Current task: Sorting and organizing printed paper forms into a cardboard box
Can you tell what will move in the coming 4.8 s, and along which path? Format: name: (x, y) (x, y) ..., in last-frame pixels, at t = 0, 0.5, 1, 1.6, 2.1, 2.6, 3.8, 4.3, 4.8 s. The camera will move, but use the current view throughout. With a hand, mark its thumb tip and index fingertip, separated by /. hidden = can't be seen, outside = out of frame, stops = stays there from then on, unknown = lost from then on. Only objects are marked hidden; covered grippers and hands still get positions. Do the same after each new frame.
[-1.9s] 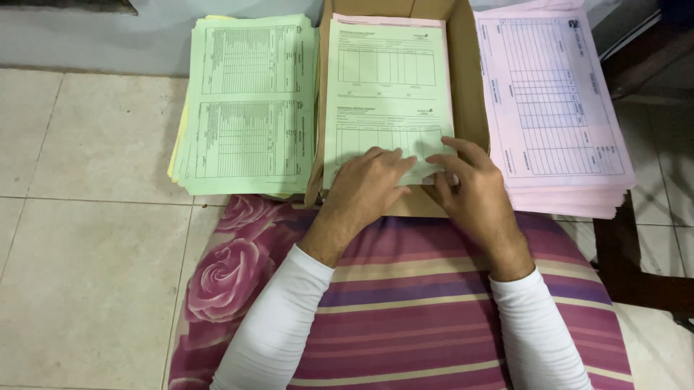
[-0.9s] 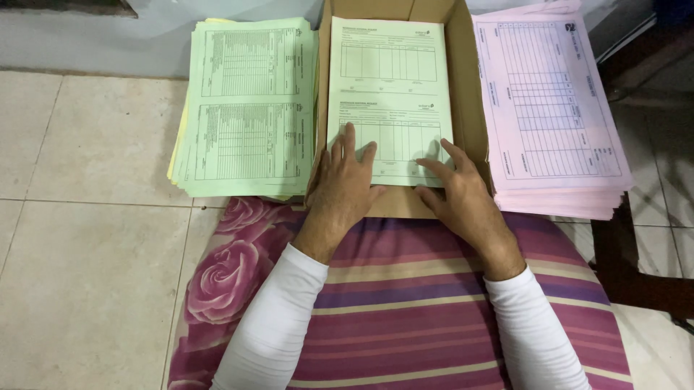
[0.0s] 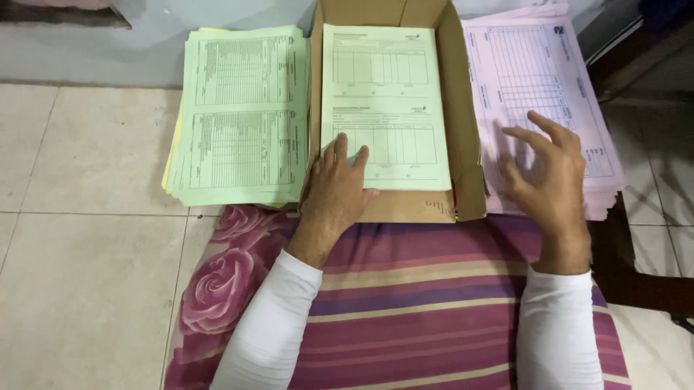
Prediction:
pink form with blue ruled table: (540, 103) (540, 103) (540, 103) (540, 103) (535, 95) (535, 95) (399, 93) (383, 114) (384, 107)
left hand: (376, 192)/(362, 146) (375, 193)/(361, 146) (372, 195)/(358, 148) (370, 194)/(357, 147) (370, 195)/(358, 147) (370, 194)/(358, 147) (341, 168)/(343, 165) (365, 205)/(371, 159) (363, 192)/(360, 154)
right hand: (506, 158)/(507, 132) (485, 179)/(494, 136) (480, 184)/(489, 139) (479, 183)/(487, 138) (531, 172)/(521, 133) (532, 156)/(535, 151) (442, 171)/(435, 166) (425, 186)/(419, 170) (416, 200)/(416, 162)

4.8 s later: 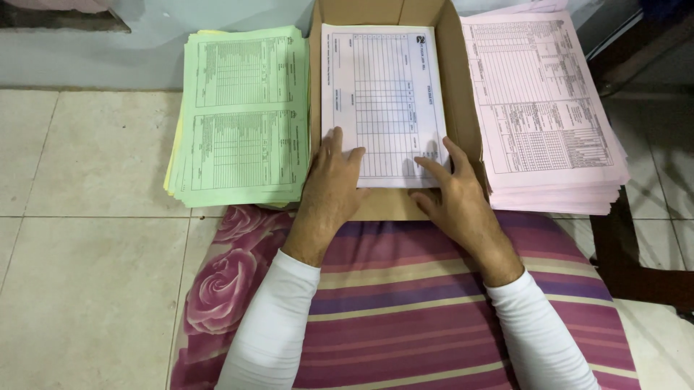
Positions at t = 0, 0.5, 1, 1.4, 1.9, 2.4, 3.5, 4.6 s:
green form with two dense ruled tables: (245, 107) (245, 107) (245, 107) (245, 107) (245, 107) (251, 110) (394, 125) (383, 101)
left hand: (365, 190)/(361, 152) (369, 192)/(361, 139) (377, 191)/(364, 137) (378, 194)/(364, 148) (291, 138)/(271, 101) (304, 175)/(269, 131) (417, 181)/(415, 186) (372, 192)/(358, 154)
right hand: (418, 197)/(417, 159) (421, 192)/(423, 156) (418, 191)/(422, 161) (415, 191)/(422, 165) (415, 192)/(424, 165) (418, 194)/(427, 164) (402, 197)/(416, 162) (428, 193)/(419, 154)

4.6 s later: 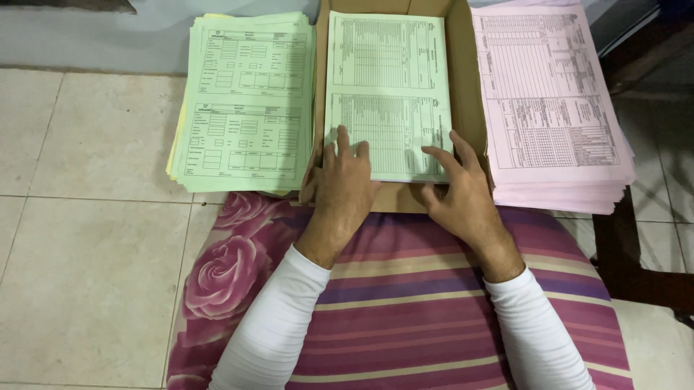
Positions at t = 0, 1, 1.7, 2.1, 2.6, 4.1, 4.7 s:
left hand: (374, 184)/(360, 146) (353, 179)/(355, 156) (387, 177)/(373, 140) (382, 180)/(384, 150) (385, 178)/(393, 160) (398, 211)/(406, 172) (394, 203)/(398, 178)
right hand: (430, 187)/(423, 147) (424, 181)/(420, 152) (425, 180)/(418, 156) (425, 179)/(416, 160) (394, 174)/(397, 151) (364, 43)/(367, 31) (398, 169)/(402, 166)

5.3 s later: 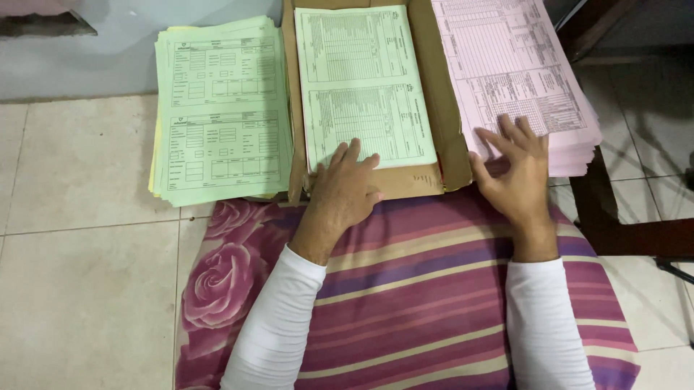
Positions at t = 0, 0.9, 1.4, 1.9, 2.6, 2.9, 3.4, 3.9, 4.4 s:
pink form with black tables and grid: (512, 70) (455, 64) (368, 100) (363, 98) (360, 92) stops
left hand: (381, 196)/(377, 159) (378, 181)/(365, 135) (330, 152)/(338, 148) (362, 187)/(340, 143) (346, 177)/(336, 142) (344, 177)/(337, 143) (343, 174)/(345, 142) (346, 175)/(358, 140) (368, 183)/(357, 142)
right hand: (470, 158)/(478, 132) (477, 137)/(469, 131) (383, 164)/(378, 149) (387, 168)/(385, 154) (386, 176)/(399, 138) (388, 173)/(400, 140) (384, 174)/(397, 145) (386, 170)/(397, 141) (367, 180)/(368, 157)

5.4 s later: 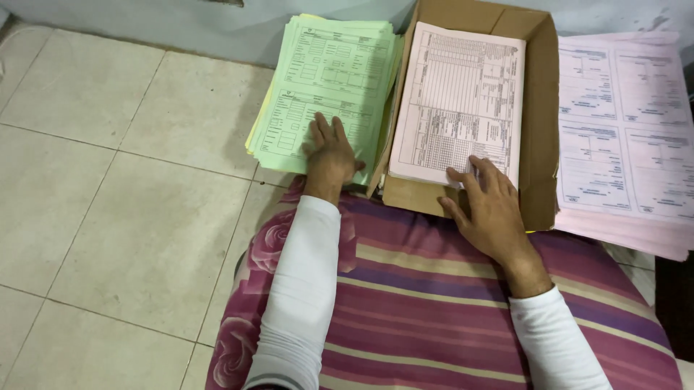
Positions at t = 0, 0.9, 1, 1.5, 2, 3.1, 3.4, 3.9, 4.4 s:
green form with small boxed fields: (326, 99) (395, 67) (435, 96) (464, 114) (468, 102) stops
left hand: (365, 168)/(334, 122) (414, 107)/(419, 99) (452, 133)/(459, 129) (476, 184)/(491, 167) (461, 197)/(452, 136) (448, 189)/(442, 149) (448, 189)/(444, 149) (464, 195)/(465, 163) (459, 221)/(454, 182)
right hand: (442, 201)/(450, 173) (440, 206)/(454, 173) (443, 204)/(451, 173) (494, 187)/(537, 157) (506, 183)/(502, 167) (499, 192)/(493, 177) (483, 197)/(491, 171) (481, 193)/(483, 175) (431, 150)/(433, 136)

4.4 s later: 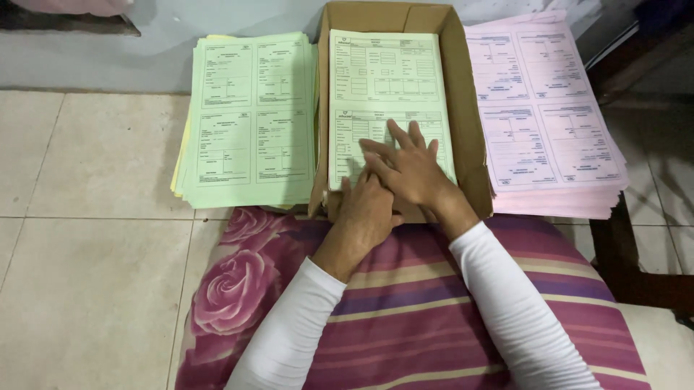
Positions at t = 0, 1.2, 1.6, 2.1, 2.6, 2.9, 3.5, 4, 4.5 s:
pink form with four blue panels: (535, 102) (535, 102) (535, 102) (535, 102) (535, 102) (535, 102) (535, 102) (535, 98) (553, 90)
left hand: (404, 218)/(392, 183) (403, 217)/(403, 180) (394, 212)/(404, 178) (421, 148)/(419, 117) (417, 149)/(405, 112) (405, 202)/(403, 163) (409, 208)/(396, 160) (412, 208)/(393, 159) (407, 204)/(390, 159)
right hand: (364, 158)/(364, 143) (375, 121)/(385, 128) (410, 210)/(411, 186) (414, 217)/(410, 184) (419, 212)/(409, 182) (417, 211)/(409, 184) (522, 177)/(549, 150) (513, 178)/(529, 148) (582, 169)/(585, 154)

